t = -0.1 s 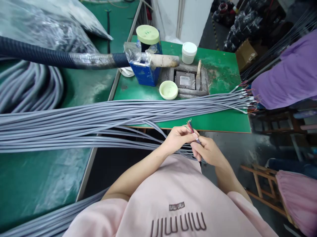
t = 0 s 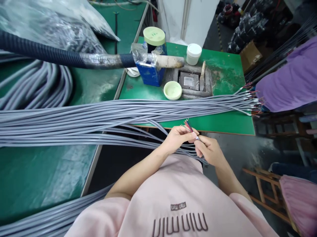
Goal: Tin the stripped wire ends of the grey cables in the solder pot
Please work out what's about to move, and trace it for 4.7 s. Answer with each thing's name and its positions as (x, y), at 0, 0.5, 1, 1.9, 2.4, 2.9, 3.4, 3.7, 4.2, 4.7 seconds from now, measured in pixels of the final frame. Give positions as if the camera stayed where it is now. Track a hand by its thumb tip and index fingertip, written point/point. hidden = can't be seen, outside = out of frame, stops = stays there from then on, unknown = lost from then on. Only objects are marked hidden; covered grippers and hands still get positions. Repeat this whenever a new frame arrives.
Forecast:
grey cable with stripped wire ends: (199, 140) (198, 139) (197, 137) (211, 136) (209, 117) (208, 113) (218, 100) (217, 99) stops
left hand: (198, 136)/(197, 136) (189, 125)/(186, 126) (187, 123)/(185, 126) (172, 113)/(171, 104) (170, 118)/(173, 115) (170, 119)/(173, 116) (170, 119)/(172, 116) (170, 119)/(172, 116) (168, 118)/(171, 115) (168, 118)/(170, 115)
right hand: (194, 142)/(194, 149) (194, 139)/(191, 144) (196, 139)/(192, 127) (192, 111)/(188, 106) (176, 89)/(174, 88) (174, 91)/(172, 91) (193, 77)/(191, 76) (193, 79)/(192, 78) (192, 80)/(193, 79) (194, 78)/(192, 78)

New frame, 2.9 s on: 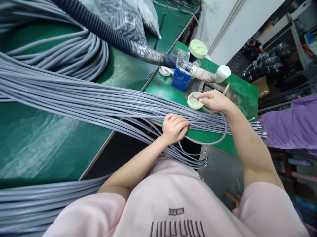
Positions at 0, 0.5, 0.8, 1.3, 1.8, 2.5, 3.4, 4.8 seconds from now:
grey cable with stripped wire ends: (225, 134) (236, 124) (233, 122) (231, 121) (234, 120) (209, 152) (205, 159) (207, 172)
left hand: (187, 127)/(191, 125) (187, 127)/(190, 125) (187, 127)/(191, 125) (187, 126)/(191, 124) (187, 126)/(191, 124) (200, 140)/(201, 140) (204, 141)/(197, 141) (209, 154)/(207, 154)
right hand: (199, 102)/(197, 102) (219, 96)/(217, 94) (217, 97)/(215, 96) (215, 97)/(215, 97) (218, 96)/(215, 95) (204, 147)/(211, 131) (202, 146)/(205, 135) (208, 145)/(209, 147)

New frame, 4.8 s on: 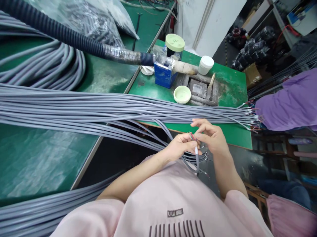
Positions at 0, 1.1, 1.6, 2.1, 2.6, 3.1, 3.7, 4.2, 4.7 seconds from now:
grey cable with stripped wire ends: (198, 161) (191, 159) (191, 159) (196, 158) (194, 156) (193, 153) (188, 151) (187, 156) (183, 155)
left hand: (198, 144)/(198, 144) (200, 142)/(198, 146) (198, 140)/(198, 140) (202, 146)/(199, 136) (198, 140)/(191, 133) (200, 139)/(191, 130) (192, 136)/(188, 122) (191, 141)/(191, 123) (187, 138)/(189, 120)
right hand: (195, 135)/(197, 136) (199, 134)/(199, 132) (212, 125)/(212, 130) (200, 128)/(202, 138) (195, 132)/(199, 137) (206, 126)/(206, 138) (209, 130)/(206, 129) (193, 128)/(191, 127) (192, 128)/(194, 133)

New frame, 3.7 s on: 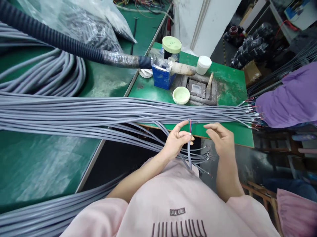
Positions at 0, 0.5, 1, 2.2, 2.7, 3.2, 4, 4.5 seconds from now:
grey cable with stripped wire ends: (189, 151) (188, 156) (183, 155) (192, 153) (190, 151) (188, 148) (228, 138) (224, 102)
left hand: (192, 136)/(188, 122) (191, 141)/(191, 123) (187, 138)/(189, 120) (194, 140)/(189, 119) (192, 137)/(186, 117) (190, 131)/(186, 117) (188, 127)/(185, 113) (157, 109)/(157, 105)
right hand: (209, 129)/(206, 128) (193, 128)/(190, 127) (192, 128)/(194, 133) (197, 127)/(196, 129) (196, 126)/(196, 129) (196, 130)/(194, 134) (214, 123)/(215, 115) (198, 83)/(195, 82)

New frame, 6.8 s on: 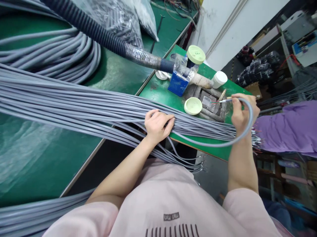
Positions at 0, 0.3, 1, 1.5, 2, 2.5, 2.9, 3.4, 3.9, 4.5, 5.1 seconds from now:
grey cable with stripped wire ends: (251, 118) (228, 169) (206, 175) (205, 174) (204, 173) (205, 173) (205, 173) (208, 171) (208, 181) hidden hidden
grey cable with stripped wire ends: hidden hidden hidden hidden hidden hidden hidden hidden hidden (223, 144) (235, 169)
left hand: (172, 119)/(174, 118) (196, 139)/(197, 139) (211, 161)/(205, 170) (208, 155)/(204, 156) (208, 155)/(197, 158) (203, 150)/(200, 156) (203, 150)/(200, 155) (205, 157)/(203, 157) (205, 154)/(208, 148) (203, 143)/(202, 139) (207, 159)/(208, 153)
right hand: (233, 101)/(229, 98) (216, 155)/(218, 152) (208, 180)/(207, 180) (207, 179)/(208, 180) (206, 178)/(205, 178) (207, 177)/(206, 177) (207, 177)/(206, 177) (202, 169)/(201, 163) (213, 182)/(210, 185) (235, 147)/(226, 138) (234, 172)/(231, 160)

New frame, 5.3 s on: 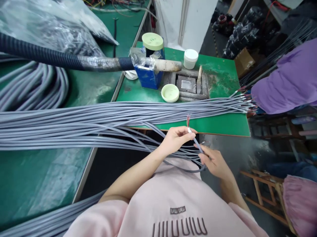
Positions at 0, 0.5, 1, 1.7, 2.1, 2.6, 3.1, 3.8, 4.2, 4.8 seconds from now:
grey cable with stripped wire ends: (200, 147) (196, 146) (201, 148) (200, 149) (199, 149) (200, 149) (202, 149) (203, 155) (206, 138) (204, 123)
left hand: (196, 135)/(196, 134) (191, 138)/(192, 137) (190, 130)/(189, 129) (194, 129)/(192, 129) (195, 130)/(191, 129) (198, 132)/(194, 131) (197, 130)/(193, 131) (192, 128)/(188, 130) (179, 124)/(179, 124) (176, 122)/(177, 119)
right hand: (202, 155)/(195, 144) (195, 150)/(189, 148) (203, 146)/(198, 156) (204, 145)/(198, 155) (203, 145)/(199, 155) (203, 146)/(199, 155) (205, 146)/(200, 155) (194, 129)/(195, 136) (193, 109)/(199, 118) (171, 88)/(177, 92)

